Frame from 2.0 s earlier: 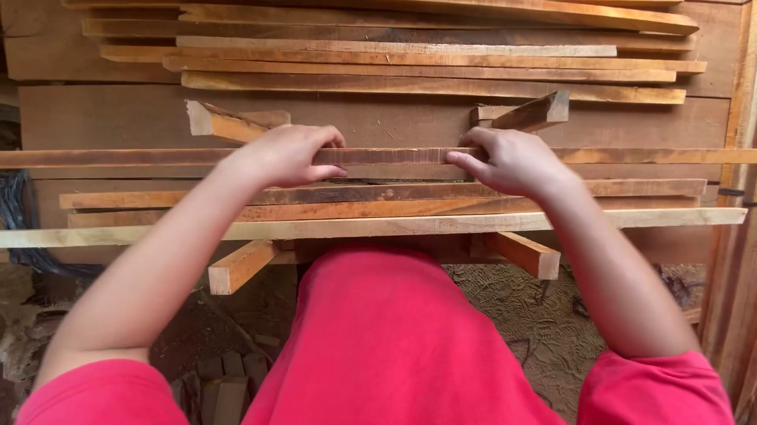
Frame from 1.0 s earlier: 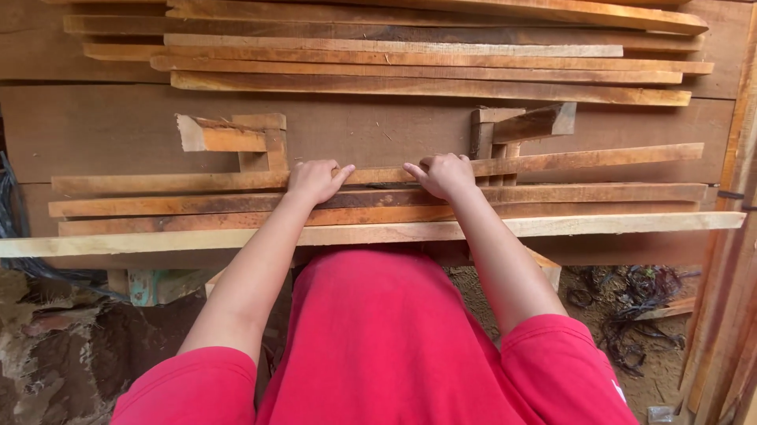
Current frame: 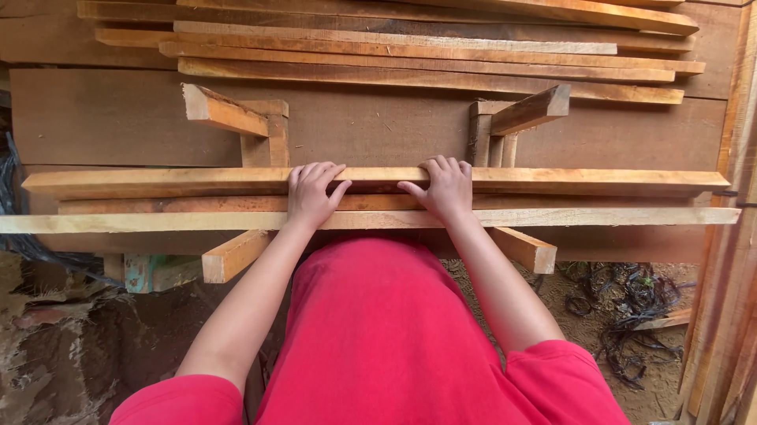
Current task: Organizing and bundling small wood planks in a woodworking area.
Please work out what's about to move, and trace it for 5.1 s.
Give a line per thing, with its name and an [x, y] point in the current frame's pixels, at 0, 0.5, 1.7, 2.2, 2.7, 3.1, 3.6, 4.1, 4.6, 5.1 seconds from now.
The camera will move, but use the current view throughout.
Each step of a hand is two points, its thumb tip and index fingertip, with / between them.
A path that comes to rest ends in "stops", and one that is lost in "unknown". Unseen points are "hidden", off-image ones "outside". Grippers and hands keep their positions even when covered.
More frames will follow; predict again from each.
light brown wooden plank: [378, 178] [375, 163] [370, 168] [369, 179] [372, 198] [372, 200] [371, 201] [377, 197] stops
orange wooden plank with dark middle: [509, 5] [509, 5] [509, 5] [509, 5] [509, 5] [509, 5] [509, 5] [509, 5] [509, 5] outside
left hand: [350, 183]/[345, 167] [352, 168]/[338, 143] [350, 174]/[337, 153] [344, 190]/[332, 174] [351, 210]/[344, 189] [353, 210]/[345, 191] [346, 194]/[338, 193] [336, 183]/[333, 181] [352, 99]/[347, 86] [340, 8]/outside
right hand: [404, 186]/[421, 168] [402, 167]/[421, 162] [399, 182]/[410, 161] [409, 188]/[414, 169] [403, 207]/[407, 186] [400, 211]/[406, 191] [404, 201]/[407, 194] [401, 185]/[414, 186] [408, 81]/[424, 59] [424, 5]/outside

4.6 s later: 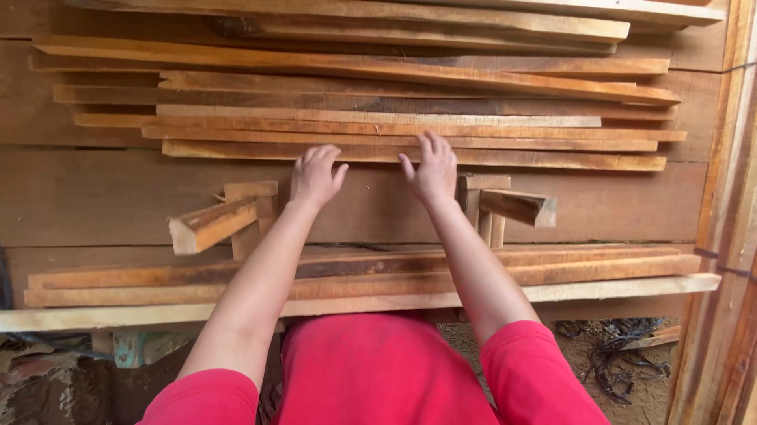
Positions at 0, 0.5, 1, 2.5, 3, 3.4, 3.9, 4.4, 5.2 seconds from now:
orange wooden plank with dark middle: [367, 68] [366, 53] [373, 84] [373, 213] [369, 240] [370, 247] [371, 261] [375, 264] [368, 261]
left hand: [345, 167]/[339, 153] [333, 79]/[315, 38] [309, 94]/[304, 67] [342, 223]/[329, 200] [338, 226]/[324, 232] [341, 240]/[333, 234] [339, 254]/[333, 249] stops
right hand: [402, 157]/[419, 136] [418, 80]/[442, 43] [438, 112]/[449, 86] [405, 221]/[419, 205] [396, 236]/[422, 232] [400, 248]/[414, 234] [400, 263]/[419, 248] [402, 262]/[413, 251] [403, 260]/[413, 245]

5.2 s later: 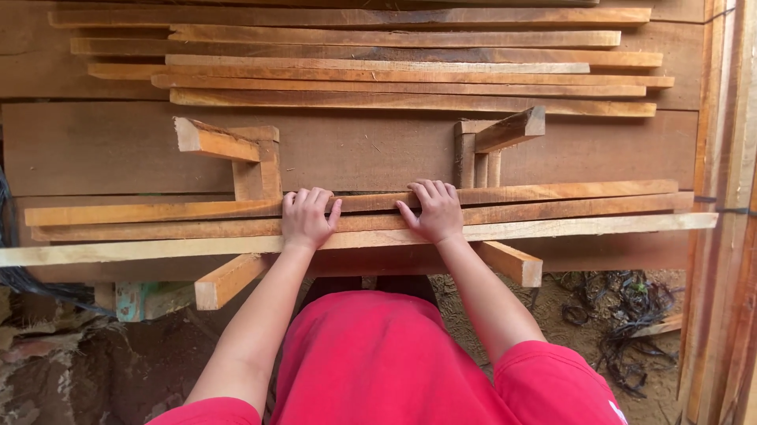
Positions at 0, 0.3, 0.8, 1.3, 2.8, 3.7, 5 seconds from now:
light brown wooden plank: [367, 223] [367, 223] [361, 223] [364, 220] [364, 236] stops
orange wooden plank with dark middle: [364, 202] [361, 203] [358, 201] [354, 204] [365, 215] stops
left hand: [338, 202]/[330, 197] [347, 207]/[334, 192] [353, 211]/[345, 193] [360, 227]/[343, 193] [349, 219]/[345, 211] [353, 220]/[351, 214] [359, 195]/[355, 198]
right hand: [399, 202]/[409, 187] [388, 228]/[396, 212] [380, 230]/[388, 211] [380, 227]/[385, 210] [404, 219]/[413, 207] [398, 225]/[408, 213] [380, 250]/[376, 228]

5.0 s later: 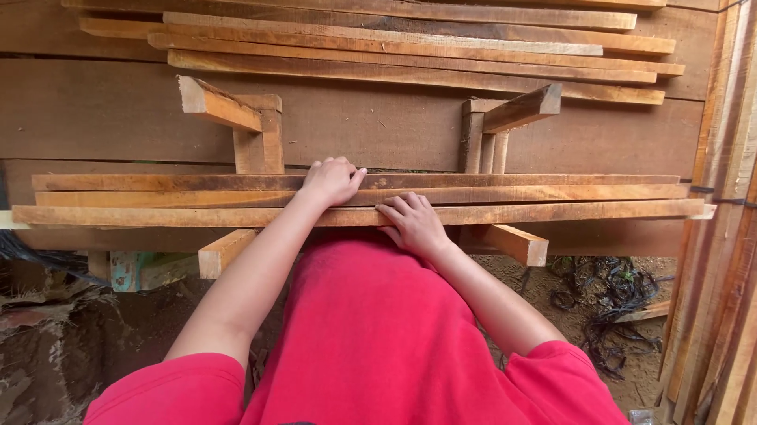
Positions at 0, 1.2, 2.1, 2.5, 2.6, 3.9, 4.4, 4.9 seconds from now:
light brown wooden plank: [361, 216] [372, 166] [368, 178] [368, 178] [369, 177] [375, 182] [374, 180] [363, 181]
left hand: [360, 172]/[355, 176] [384, 157]/[353, 169] [375, 201]/[361, 165] [372, 217]/[366, 160] [372, 216]/[363, 164] [370, 193]/[362, 173] [378, 194]/[366, 168] [343, 215]/[342, 210]
right hand: [381, 228]/[378, 206] [386, 180]/[384, 159] [379, 193]/[381, 164] [375, 199]/[381, 167] [376, 198]/[383, 167] [389, 194]/[394, 174] [388, 198]/[396, 169] [380, 232]/[387, 168]

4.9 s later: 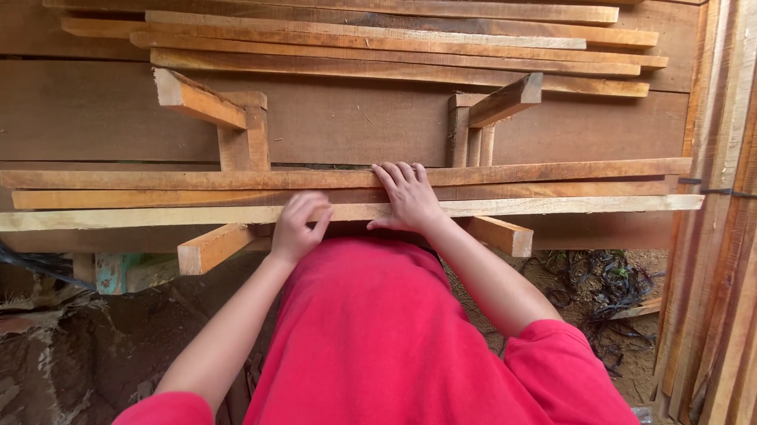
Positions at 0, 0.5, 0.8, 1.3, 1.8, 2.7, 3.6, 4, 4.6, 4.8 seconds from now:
light brown wooden plank: [352, 178] [354, 176] [352, 175] [355, 175] [364, 175] [359, 213] stops
left hand: [333, 212]/[331, 207] [316, 178]/[320, 196] [316, 180]/[322, 198] [357, 196]/[339, 156] [353, 189]/[340, 172] [340, 183]/[338, 172] [337, 181]/[335, 174] [344, 179]/[340, 167] [346, 183]/[347, 176] [344, 185]/[348, 180]
right hand: [370, 229]/[376, 165] [356, 190]/[379, 173] [352, 189]/[373, 170] [355, 179]/[371, 162] [387, 187]/[388, 167] [385, 200]/[387, 186] [378, 225]/[376, 196] [380, 225]/[377, 198] [380, 220]/[380, 198] [379, 217]/[379, 194]

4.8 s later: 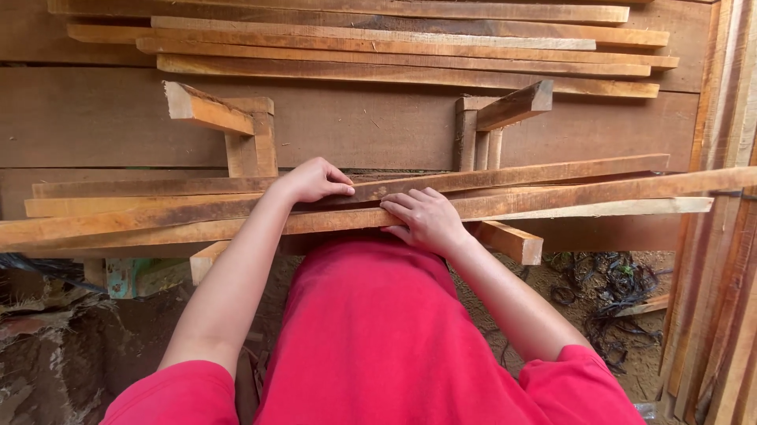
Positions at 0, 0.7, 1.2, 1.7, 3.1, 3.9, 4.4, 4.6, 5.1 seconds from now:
light brown wooden plank: [361, 218] [369, 213] [372, 172] [368, 177] [367, 180] [367, 180] hidden hidden hidden
dark-stained wooden plank: [361, 191] [363, 206] [365, 217] [365, 217] [371, 212] [368, 169] [367, 171] [368, 176] [367, 177]
left hand: [349, 193]/[353, 188] [354, 206]/[352, 208] [353, 185]/[355, 165] [350, 177]/[352, 172] [349, 224]/[350, 209] [349, 177]/[345, 164] [351, 183]/[351, 161] [352, 186]/[351, 169] [357, 189]/[353, 169]
right hand: [385, 227]/[385, 204] [384, 226]/[383, 203] [393, 184]/[392, 161] [390, 180]/[389, 171] [398, 222]/[400, 206] [390, 178]/[392, 161] [389, 183]/[391, 154] [393, 189]/[399, 167] [383, 186]/[386, 165]

